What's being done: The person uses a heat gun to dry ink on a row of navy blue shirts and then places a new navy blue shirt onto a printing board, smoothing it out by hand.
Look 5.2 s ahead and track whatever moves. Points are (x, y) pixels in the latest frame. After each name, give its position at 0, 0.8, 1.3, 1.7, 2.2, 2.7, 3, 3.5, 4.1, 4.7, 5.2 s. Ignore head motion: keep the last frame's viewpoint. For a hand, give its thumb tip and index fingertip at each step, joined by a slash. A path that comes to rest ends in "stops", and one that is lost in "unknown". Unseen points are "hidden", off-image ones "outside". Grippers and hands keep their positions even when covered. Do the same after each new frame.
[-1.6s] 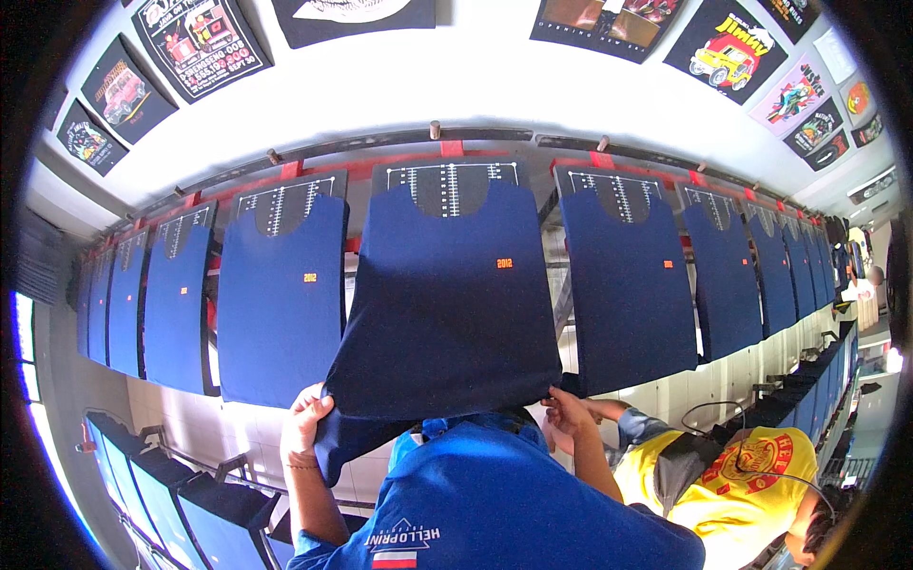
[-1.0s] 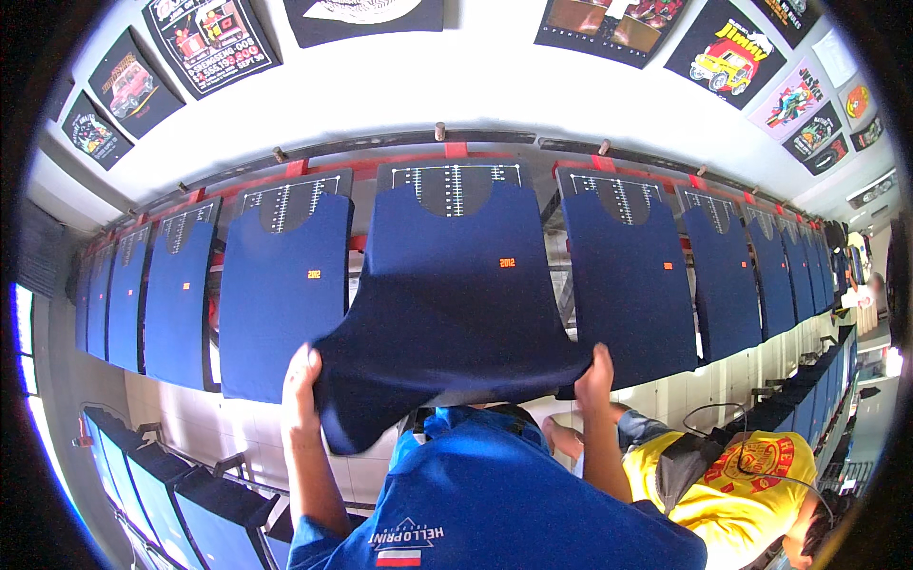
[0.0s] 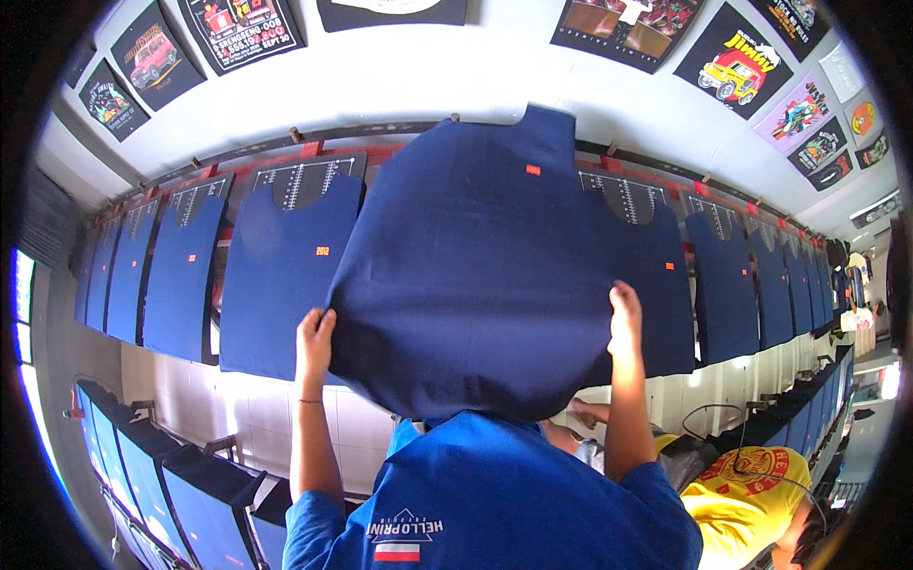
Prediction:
navy blue shirt: (471, 271) (469, 316) (463, 289) (465, 282) (466, 263) (465, 261) (464, 261) (464, 273) (465, 294) (462, 281) (452, 264)
left hand: (331, 313)/(328, 327) (370, 432)/(367, 441) (403, 273)/(403, 265) (421, 193)/(418, 189) (420, 173)/(413, 172) (424, 173)/(416, 172) (423, 175)/(412, 171) (380, 251)/(372, 240) (363, 329)/(382, 342) (370, 292)/(385, 304) (351, 288)/(349, 292)
right hand: (615, 290)/(616, 281) (580, 401)/(582, 400) (547, 283)/(552, 272) (529, 201)/(532, 198) (531, 178)/(535, 178) (527, 178)/(531, 178) (525, 179)/(531, 173) (564, 247)/(566, 241) (563, 352)/(549, 354) (496, 337)/(499, 309) (430, 388)/(404, 360)

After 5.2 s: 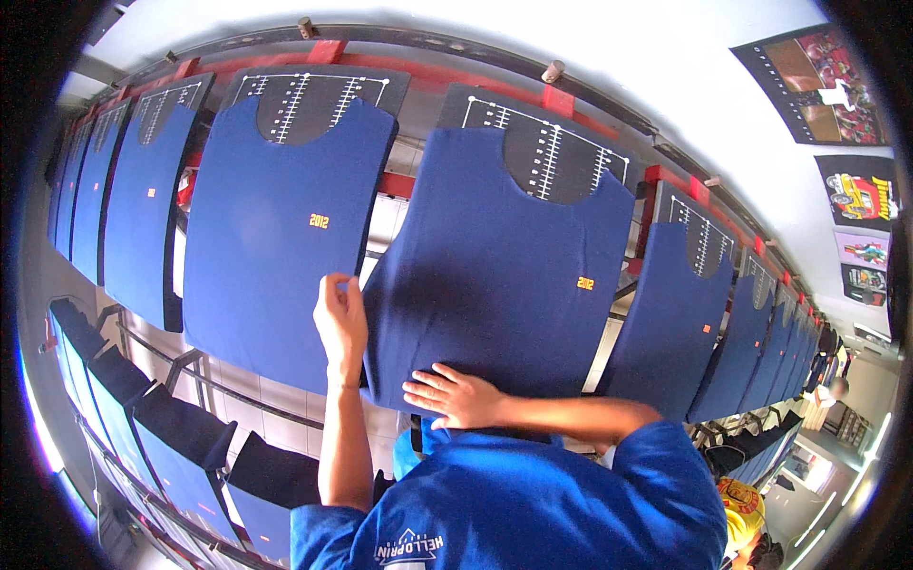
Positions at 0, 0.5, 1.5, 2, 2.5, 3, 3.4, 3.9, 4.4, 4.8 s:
navy blue shirt: (143, 225) (143, 225) (143, 225) (143, 225) (143, 225) (143, 225) (150, 227) hidden (86, 249) (159, 225)
left hand: (353, 281)/(349, 283) (363, 383)/(349, 371) (578, 316)/(585, 273) (275, 421)/(287, 392) (153, 364)/(158, 352) (104, 265)/(115, 257) (116, 293)/(128, 291) unknown
right hand: (434, 418)/(410, 381) (390, 351)/(374, 310) (490, 437)/(488, 403) (317, 334)/(328, 294) (183, 294)/(186, 257) (193, 266)/(206, 270) (197, 350)/(210, 349) unknown

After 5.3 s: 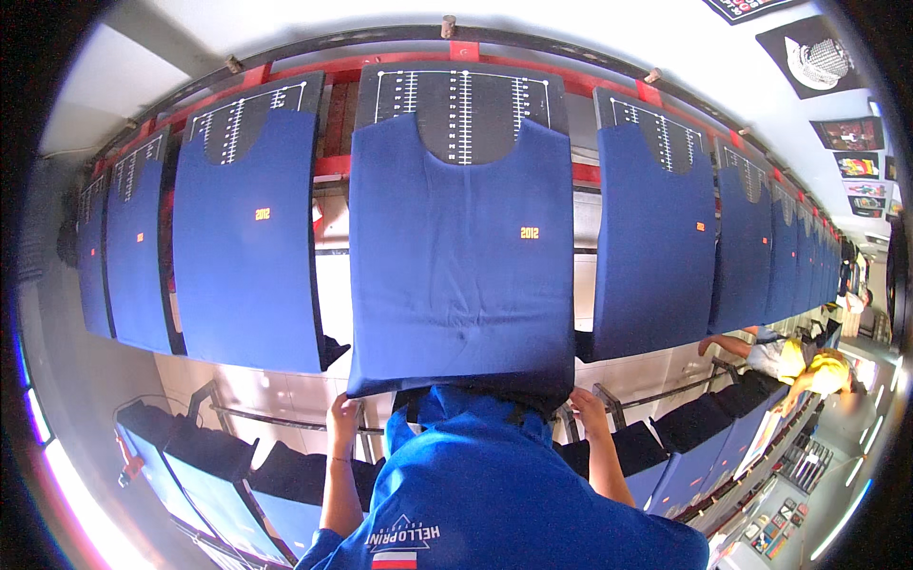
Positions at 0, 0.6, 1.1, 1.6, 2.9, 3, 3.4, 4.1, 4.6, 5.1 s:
navy blue shirt: (462, 264) (461, 250) (466, 235) (462, 216) (457, 243) stops
left hand: (350, 399)/(346, 397) (397, 123)/(397, 107) (401, 105)/(391, 105) (403, 93)/(395, 91) (335, 264)/(362, 268) (336, 274)/(366, 278) (347, 331)/(370, 335) (355, 333)/(374, 334) (357, 338)/(372, 341) (350, 363)/(337, 353)
right hand: (571, 394)/(570, 392) (543, 137)/(551, 114) (558, 117)/(562, 115) (545, 106)/(549, 104) (578, 275)/(560, 274) (579, 279)/(560, 278) (573, 330)/(555, 327) (423, 302)/(412, 262) (357, 165)/(358, 116) (514, 159)/(513, 117)

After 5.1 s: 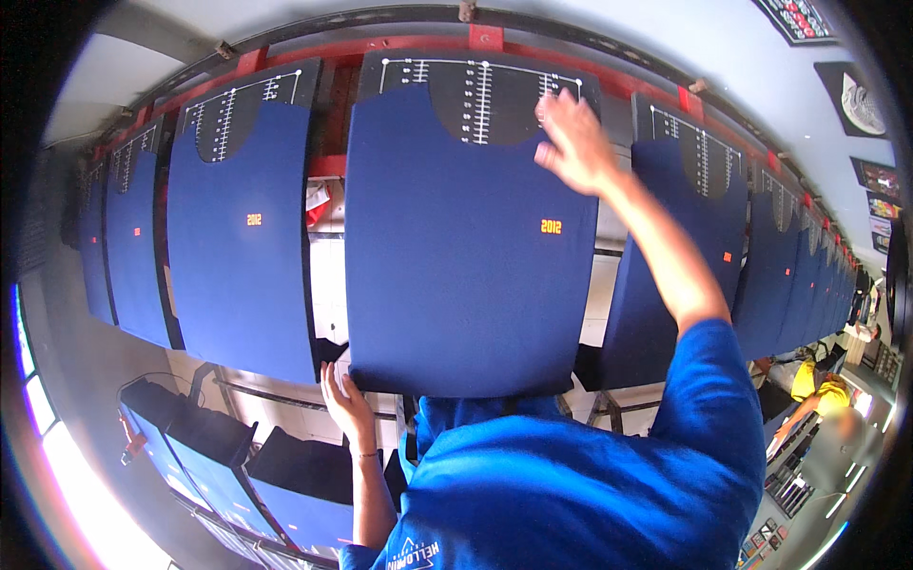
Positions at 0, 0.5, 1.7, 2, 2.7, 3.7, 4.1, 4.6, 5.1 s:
navy blue shirt: (242, 254) (242, 254) (123, 193) hidden (263, 247) (236, 273) (236, 269) (229, 247) (230, 244)
left hand: (347, 375)/(334, 363) (356, 351)/(329, 327) (59, 222)/(62, 200) unknown
right hand: (532, 169)/(533, 119) (475, 396)/(471, 355) (193, 94)/(232, 43) unknown

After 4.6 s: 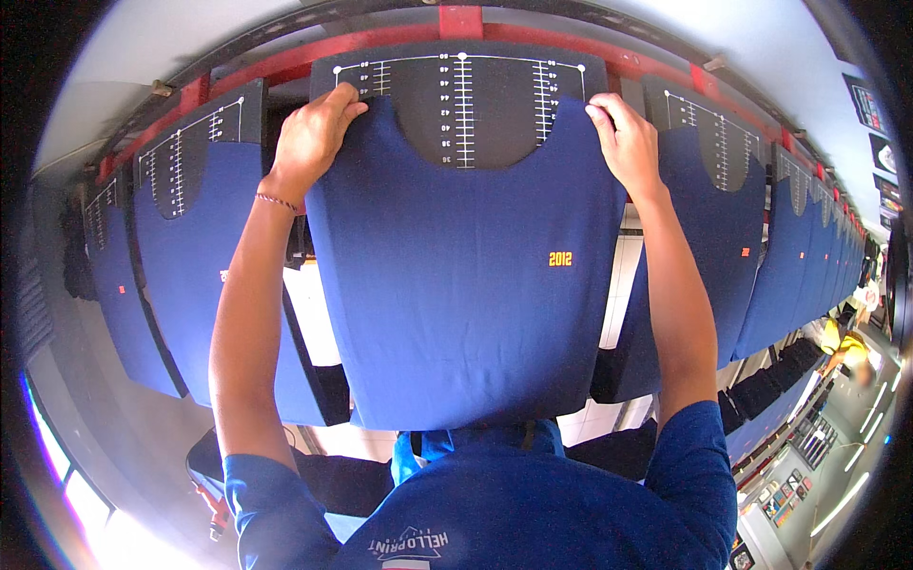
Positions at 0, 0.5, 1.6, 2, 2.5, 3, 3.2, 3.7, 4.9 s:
navy blue shirt: (464, 282) (463, 278) (466, 255) (466, 269) (457, 282) (462, 275) (461, 278) (460, 276) (460, 289)
navy blue shirt: (188, 292) (188, 292) (188, 292) (188, 292) (188, 292) (188, 292) (188, 292) (188, 292) (249, 264)
left hand: (361, 106)/(348, 104) (369, 103)/(352, 97) (347, 371)/(366, 363) (335, 309)/(344, 299) (312, 310)/(304, 306) (313, 137)/(302, 125) (327, 132)/(316, 124) (321, 131)/(309, 131) (184, 372)/(182, 366)
right hand: (590, 109)/(596, 104) (580, 105)/(590, 94) (596, 360)/(591, 346) (487, 258)/(491, 207) (389, 236)/(368, 181) (413, 436)/(373, 400) (492, 261)/(483, 197) (524, 407)/(512, 366) (559, 358)/(582, 336)

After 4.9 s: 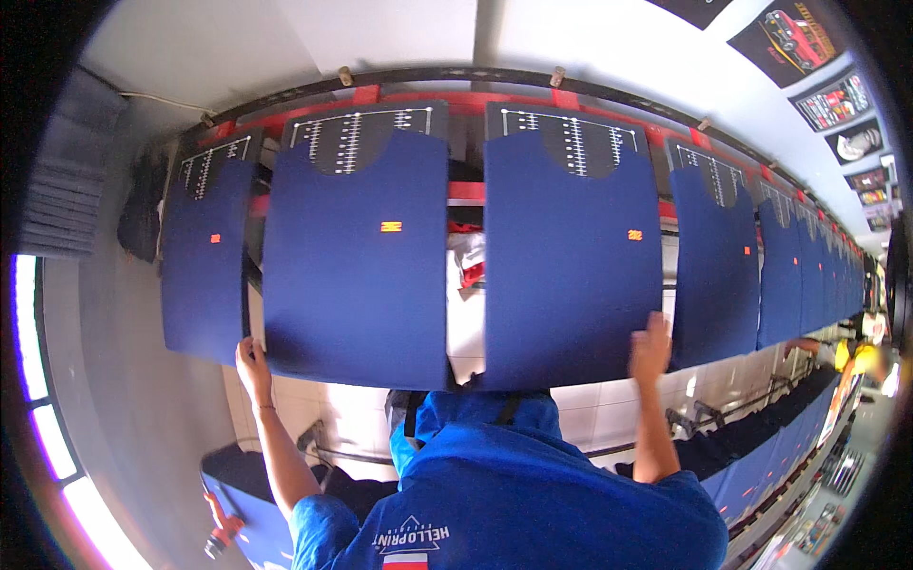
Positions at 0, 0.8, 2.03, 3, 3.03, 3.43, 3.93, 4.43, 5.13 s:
navy blue shirt: (357, 264) (314, 288) (367, 273) (343, 259) (343, 259) (344, 258) (342, 247) (347, 241) (348, 253)
left hand: (258, 342)/(255, 339) (212, 307)/(223, 292) (278, 379)/(276, 385) (299, 192)/(296, 169) (305, 176)/(300, 149) (311, 165)/(308, 159) (308, 150)/(302, 149) (315, 143)/(306, 143) (276, 199)/(274, 183)
right hand: (634, 337)/(648, 321) (489, 308)/(483, 298) (488, 396)/(487, 402) (424, 187)/(435, 158) (423, 173)/(432, 140) (431, 155)/(437, 151) (440, 137)/(444, 133) (439, 133)/(444, 131) (461, 184)/(478, 161)

